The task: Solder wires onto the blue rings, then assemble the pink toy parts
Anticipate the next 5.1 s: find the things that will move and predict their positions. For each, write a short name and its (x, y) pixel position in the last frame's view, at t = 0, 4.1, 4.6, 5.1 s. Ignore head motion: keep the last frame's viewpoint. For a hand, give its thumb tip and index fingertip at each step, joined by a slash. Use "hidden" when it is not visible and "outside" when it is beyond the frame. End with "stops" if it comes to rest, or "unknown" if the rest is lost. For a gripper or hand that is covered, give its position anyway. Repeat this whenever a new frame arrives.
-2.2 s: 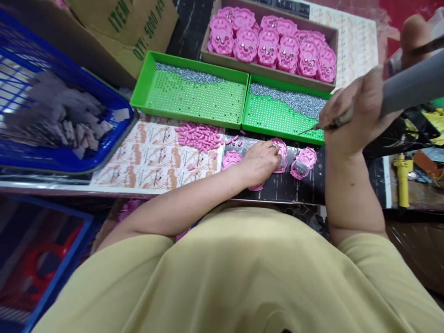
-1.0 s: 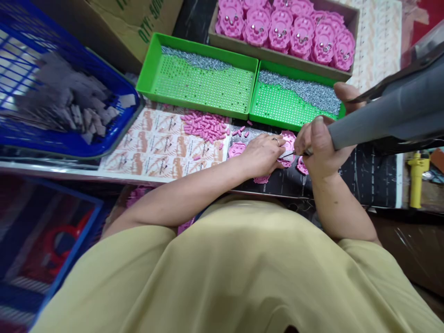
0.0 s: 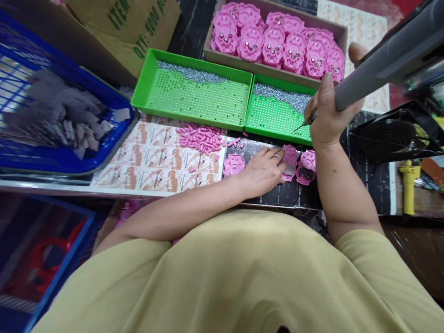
grey electric screwdriver: (371, 76) (357, 81) (352, 128) hidden
pink toy shell: (234, 166) (266, 154) stops
left hand: (283, 180)/(284, 164) (267, 165)/(262, 160) (266, 163)/(263, 160) (264, 161)/(262, 162)
right hand: (323, 80)/(330, 50) (314, 82)/(328, 59) (315, 110)/(299, 121) unknown

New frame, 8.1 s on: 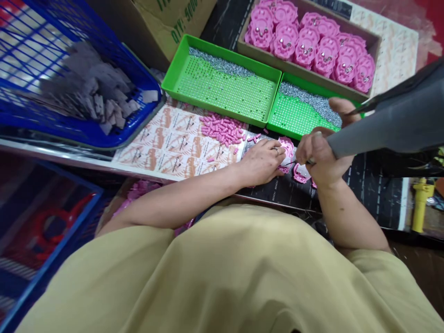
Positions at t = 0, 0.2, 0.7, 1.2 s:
grey electric screwdriver: (371, 132) (386, 74) (363, 63) (405, 90)
left hand: (283, 172)/(283, 158) (283, 172)/(283, 158) (282, 172)/(281, 157) (285, 145)/(285, 135)
right hand: (319, 124)/(327, 116) (342, 64)/(332, 93) (313, 65)/(324, 48) (379, 57)/(338, 111)

